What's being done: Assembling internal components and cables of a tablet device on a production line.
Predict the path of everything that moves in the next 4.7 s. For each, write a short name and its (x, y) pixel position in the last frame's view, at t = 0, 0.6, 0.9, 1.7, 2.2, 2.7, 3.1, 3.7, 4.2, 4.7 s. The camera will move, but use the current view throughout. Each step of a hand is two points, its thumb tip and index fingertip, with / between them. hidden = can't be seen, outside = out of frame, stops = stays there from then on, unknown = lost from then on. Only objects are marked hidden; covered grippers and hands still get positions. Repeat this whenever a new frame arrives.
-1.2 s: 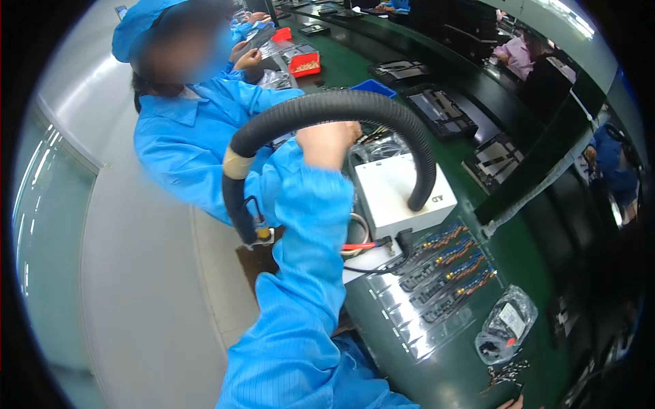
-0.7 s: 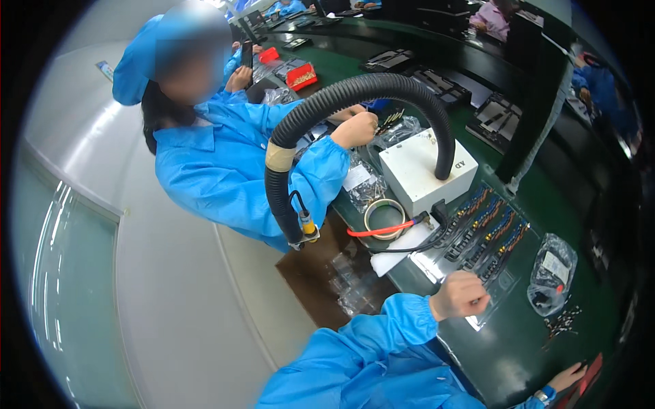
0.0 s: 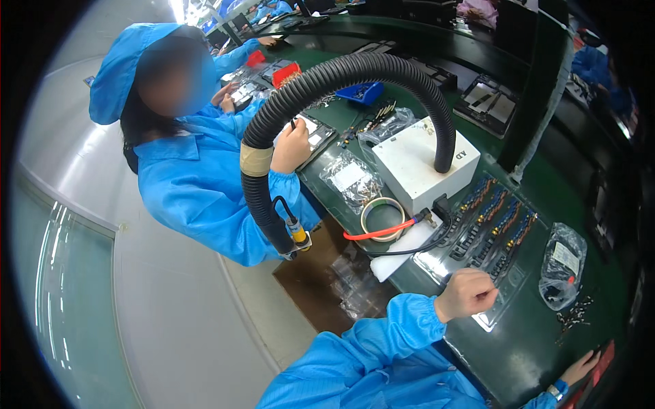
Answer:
left hand: (493, 290)/(482, 294) (323, 176)/(331, 167) (320, 206)/(327, 222) (339, 213)/(344, 225) (313, 163)/(317, 147) (320, 156)/(319, 143) (330, 158)/(329, 144) (324, 161)/(324, 149) stops

